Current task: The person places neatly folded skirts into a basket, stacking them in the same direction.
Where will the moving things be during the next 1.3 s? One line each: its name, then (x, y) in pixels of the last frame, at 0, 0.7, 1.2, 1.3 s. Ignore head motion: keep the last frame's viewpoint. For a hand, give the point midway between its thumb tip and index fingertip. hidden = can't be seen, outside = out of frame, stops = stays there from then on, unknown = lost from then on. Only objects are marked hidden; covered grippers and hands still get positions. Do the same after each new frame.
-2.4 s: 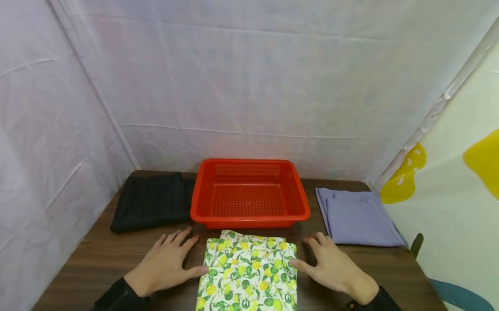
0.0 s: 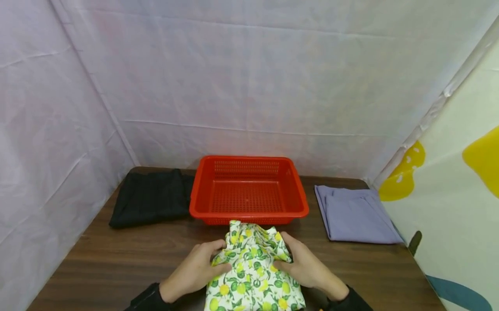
folded lemon-print skirt: (253, 272) (260, 257) (260, 224) (259, 221)
left hand: (232, 258) (228, 250) (223, 219) (224, 217)
right hand: (270, 244) (278, 227) (283, 206) (284, 204)

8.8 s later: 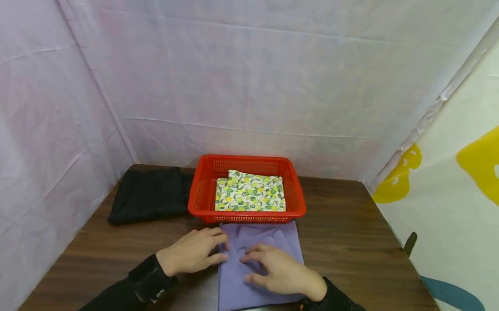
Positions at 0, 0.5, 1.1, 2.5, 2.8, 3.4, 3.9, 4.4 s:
folded lavender skirt: (260, 263) (255, 264) (256, 263) (254, 264) (254, 264) (261, 262) (261, 250) (260, 222)
left hand: (227, 255) (222, 254) (212, 246) (241, 256) (243, 253) (246, 250) (244, 236) (235, 208)
right hand: (240, 271) (246, 260) (291, 242) (263, 251) (263, 248) (269, 248) (275, 234) (276, 207)

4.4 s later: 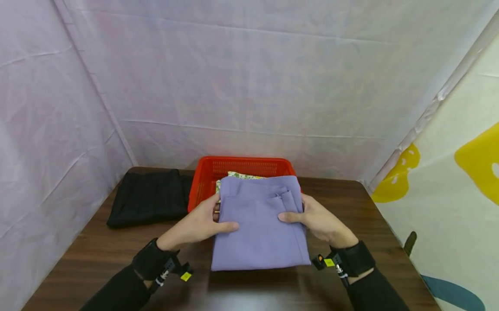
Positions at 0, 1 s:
folded lavender skirt: (260, 223) (253, 181)
left hand: (235, 209) (227, 170)
right hand: (276, 208) (269, 166)

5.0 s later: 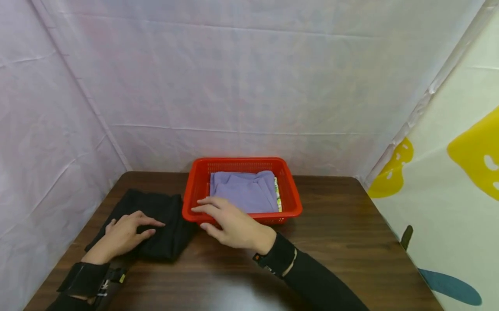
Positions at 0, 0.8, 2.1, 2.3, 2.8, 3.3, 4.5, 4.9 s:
folded black skirt: (145, 225) (157, 259) (232, 266) (244, 266) (249, 266) stops
left hand: (159, 228) (164, 263) (232, 279) (242, 279) (241, 270) (206, 254) (230, 263) (231, 267)
right hand: (196, 219) (174, 274) (248, 260) (261, 258) (267, 250) (290, 235) (257, 246) (258, 245)

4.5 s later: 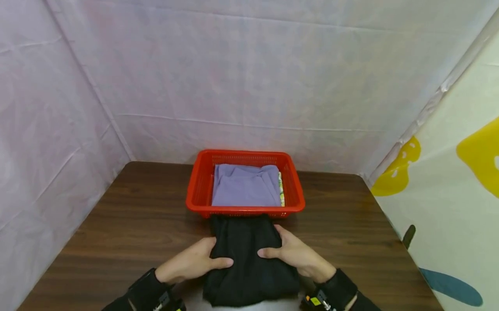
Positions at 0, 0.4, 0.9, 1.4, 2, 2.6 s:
folded black skirt: (249, 260) (249, 261) (252, 263) (255, 258) (256, 225) (253, 188)
left hand: (231, 254) (233, 258) (235, 259) (236, 255) (235, 222) (225, 182)
right hand: (259, 239) (259, 238) (262, 239) (265, 233) (272, 209) (267, 175)

